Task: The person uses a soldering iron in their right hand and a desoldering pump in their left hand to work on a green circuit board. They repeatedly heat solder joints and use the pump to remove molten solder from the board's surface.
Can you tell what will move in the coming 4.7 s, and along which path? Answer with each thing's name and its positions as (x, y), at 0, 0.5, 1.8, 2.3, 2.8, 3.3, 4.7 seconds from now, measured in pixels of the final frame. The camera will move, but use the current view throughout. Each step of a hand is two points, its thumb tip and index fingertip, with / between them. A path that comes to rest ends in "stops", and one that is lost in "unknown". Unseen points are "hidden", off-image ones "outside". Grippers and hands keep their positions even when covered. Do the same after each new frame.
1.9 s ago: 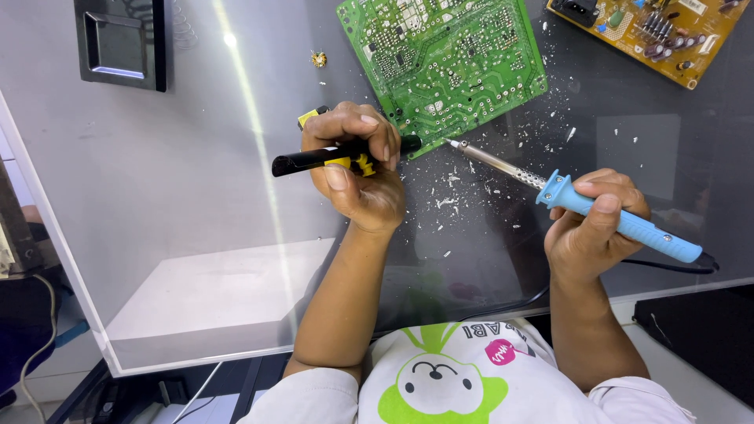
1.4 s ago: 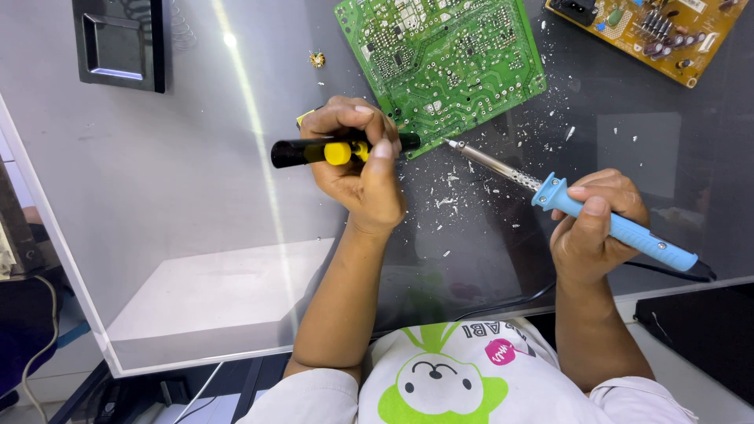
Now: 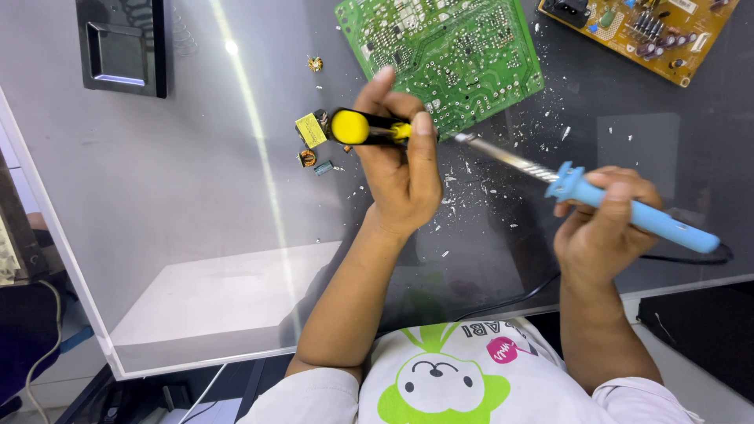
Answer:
blue soldering iron: (580, 187) (671, 165) (579, 21) (564, 69) (522, 90) (517, 94) (507, 104)
black and yellow desoldering pump: (395, 131) (289, 129) (267, 88) (277, 73) (279, 75) (281, 75) (287, 61)
green circuit board: (441, 59) (441, 59) (434, 34) (421, 32) (421, 32) (421, 32) (435, 37)
left hand: (421, 119)/(392, 77) (184, 168)/(301, 136) (225, 84)/(264, 63) (300, 58)/(260, 31) (299, 60)/(268, 30) (303, 58)/(271, 31) (317, 50)/(267, 7)
right hand: (619, 187)/(600, 188) (741, 175)/(689, 160) (641, 3)/(592, 14) (648, 43)/(590, 66) (582, 70)/(555, 83) (570, 71)/(544, 85) (544, 78)/(530, 92)

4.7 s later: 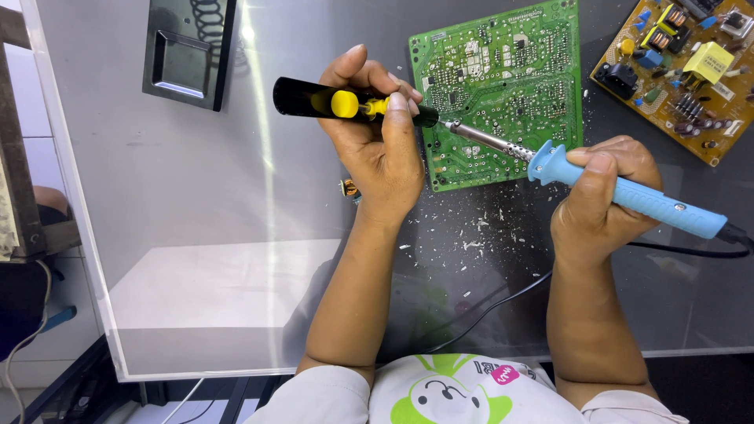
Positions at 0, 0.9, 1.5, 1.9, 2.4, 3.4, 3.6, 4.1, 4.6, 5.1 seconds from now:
blue soldering iron: (560, 168) (618, 185) (599, 176) (588, 179) (583, 179) (550, 159) (542, 154) (530, 153) (533, 148) (558, 159)
black and yellow desoldering pump: (365, 107) (376, 103) (330, 119) (341, 120) (354, 116) (330, 88) (308, 85) (316, 70) (332, 77) (366, 83)
green circuit board: (498, 95) (514, 102) stops
left hand: (395, 99)/(360, 58) (408, 95)/(379, 55) (290, 100)/(317, 74) (309, 110)/(323, 81) (343, 110)/(337, 79) (352, 72)/(290, 37) (332, 72)/(287, 59) (329, 70)/(282, 26) (344, 74)/(317, 32) (381, 79)/(351, 32)
right hand: (602, 153)/(584, 161) (692, 188)/(649, 187) (661, 168)/(627, 174) (648, 170)/(613, 178) (642, 169)/(605, 177) (576, 127)/(563, 151) (561, 120)/(557, 142) (537, 124)/(554, 146) (536, 121)/(548, 136) (578, 136)/(570, 148)

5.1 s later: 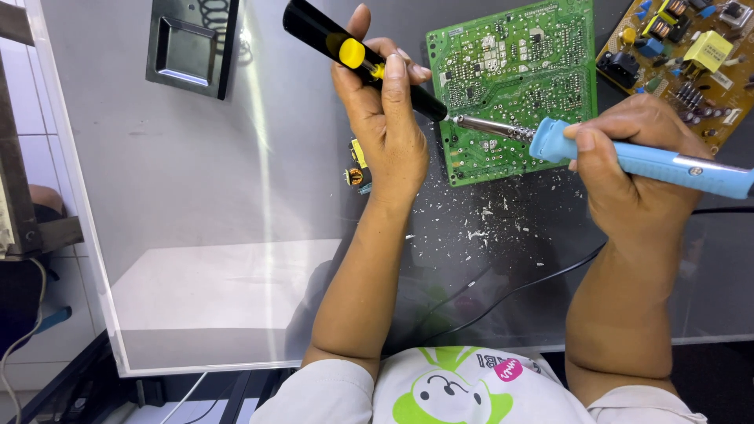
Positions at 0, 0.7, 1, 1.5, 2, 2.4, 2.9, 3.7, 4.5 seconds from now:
blue soldering iron: (564, 143) (626, 156) (608, 158) (601, 160) (597, 159) (589, 157) (592, 146) (592, 136) (594, 121)
black and yellow desoldering pump: (373, 68) (375, 87) (349, 101) (345, 98) (372, 96) (374, 93) (368, 93) (376, 86) (388, 85)
green circuit board: (512, 91) (512, 91) (512, 91) (512, 91) (512, 91) (528, 91) (535, 90) stops
left hand: (389, 63)/(359, 17) (359, 93)/(397, 81) (285, 79)/(371, 125) (310, 87)/(345, 86) (341, 89)/(379, 82) (343, 87)/(383, 83) (345, 88)/(375, 80) (403, 87)/(378, 55) (416, 84)/(394, 54)
right hand: (585, 119)/(576, 132) (690, 142)/(663, 151) (665, 142)/(634, 152) (656, 148)/(626, 156) (650, 151)/(626, 159) (635, 142)/(609, 150) (637, 126)/(613, 136) (638, 111)/(631, 128) (641, 87)/(627, 114)

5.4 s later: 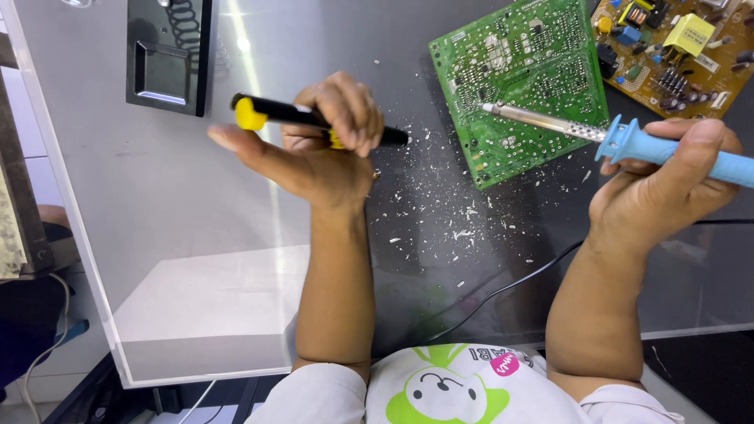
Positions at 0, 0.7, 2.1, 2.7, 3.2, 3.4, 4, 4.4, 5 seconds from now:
blue soldering iron: (635, 144) (622, 73) (556, 132) (527, 145) (503, 152) (497, 153) (493, 156) (501, 130) (574, 131)
black and yellow desoldering pump: (324, 122) (296, 104) (300, 102) (308, 100) (286, 95) (292, 86) (307, 82) (308, 83) (368, 79)
green circuit board: (520, 86) (487, 90) stops
left hand: (222, 147)/(344, 147) (260, 100)/(280, 80) (281, 98)/(285, 70) (294, 91)/(295, 66) (283, 82)/(268, 56) (325, 80)/(273, 46) (334, 78)/(287, 38) (342, 77)/(292, 38) (397, 79)/(366, 31)
right hand: (709, 128)/(656, 141) (683, 75)/(635, 69) (616, 116)/(574, 127) (558, 127)/(546, 138) (507, 141)/(511, 149) (497, 143)/(500, 151) (490, 149)/(494, 150) (504, 103)/(518, 118) (614, 105)/(606, 117)

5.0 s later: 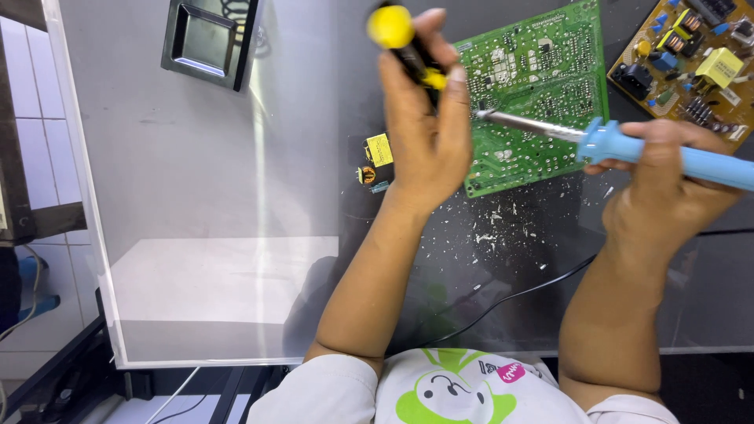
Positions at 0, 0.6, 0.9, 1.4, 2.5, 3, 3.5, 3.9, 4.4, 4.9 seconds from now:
blue soldering iron: (613, 145) (614, 166) (603, 167) (595, 163) (565, 186) (570, 188) (599, 181) (600, 184) (590, 185) (588, 185)
black and yellow desoldering pump: (426, 71) (360, 99) (347, 101) (375, 99) (369, 90) (381, 88) (446, 84) (393, 90) (349, 106) (387, 93)
left hand: (455, 74)/(436, 21) (309, 72)/(377, 113) (329, 91)/(328, 58) (345, 86)/(366, 66) (387, 82)/(364, 54) (407, 79)/(377, 47) (476, 80)/(454, 29) (386, 70)/(411, 69) (334, 95)/(314, 52) (378, 79)/(372, 50)
right hand: (658, 123)/(645, 135) (670, 156)/(636, 160) (655, 157)/(636, 164) (642, 153)/(623, 160) (591, 182)/(583, 184) (596, 184)/(584, 190) (640, 179)/(613, 178) (646, 186)/(617, 184) (630, 183)/(606, 182) (626, 185)/(604, 182)

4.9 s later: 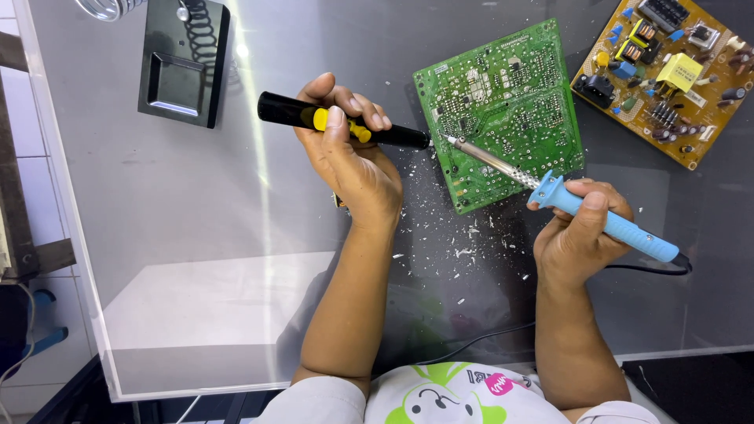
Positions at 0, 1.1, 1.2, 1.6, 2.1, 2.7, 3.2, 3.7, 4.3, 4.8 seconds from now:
blue soldering iron: (560, 197) (552, 195) (546, 197) (533, 207) (534, 206) (541, 200) (541, 200) (537, 203) (577, 197) (564, 201)
black and yellow desoldering pump: (348, 125) (346, 123) (347, 122) (353, 102) (345, 105) (359, 107) (330, 99) (352, 104) (426, 129) (313, 145)
left hand: (337, 113)/(330, 86) (347, 117)/(327, 87) (362, 114)/(330, 88) (371, 91)/(314, 56) (365, 91)/(292, 53) (221, 117)/(304, 60) (353, 89)/(297, 47) (377, 95)/(321, 52) (447, 126)/(424, 80) (216, 149)/(334, 159)
right hand: (596, 195)/(576, 193) (583, 195)/(566, 193) (577, 200)/(564, 194) (551, 205)/(546, 204) (551, 209)/(546, 207) (562, 199)/(558, 198) (564, 198)/(557, 197) (562, 203)/(555, 203) (614, 199)/(598, 199) (595, 202)/(579, 198)

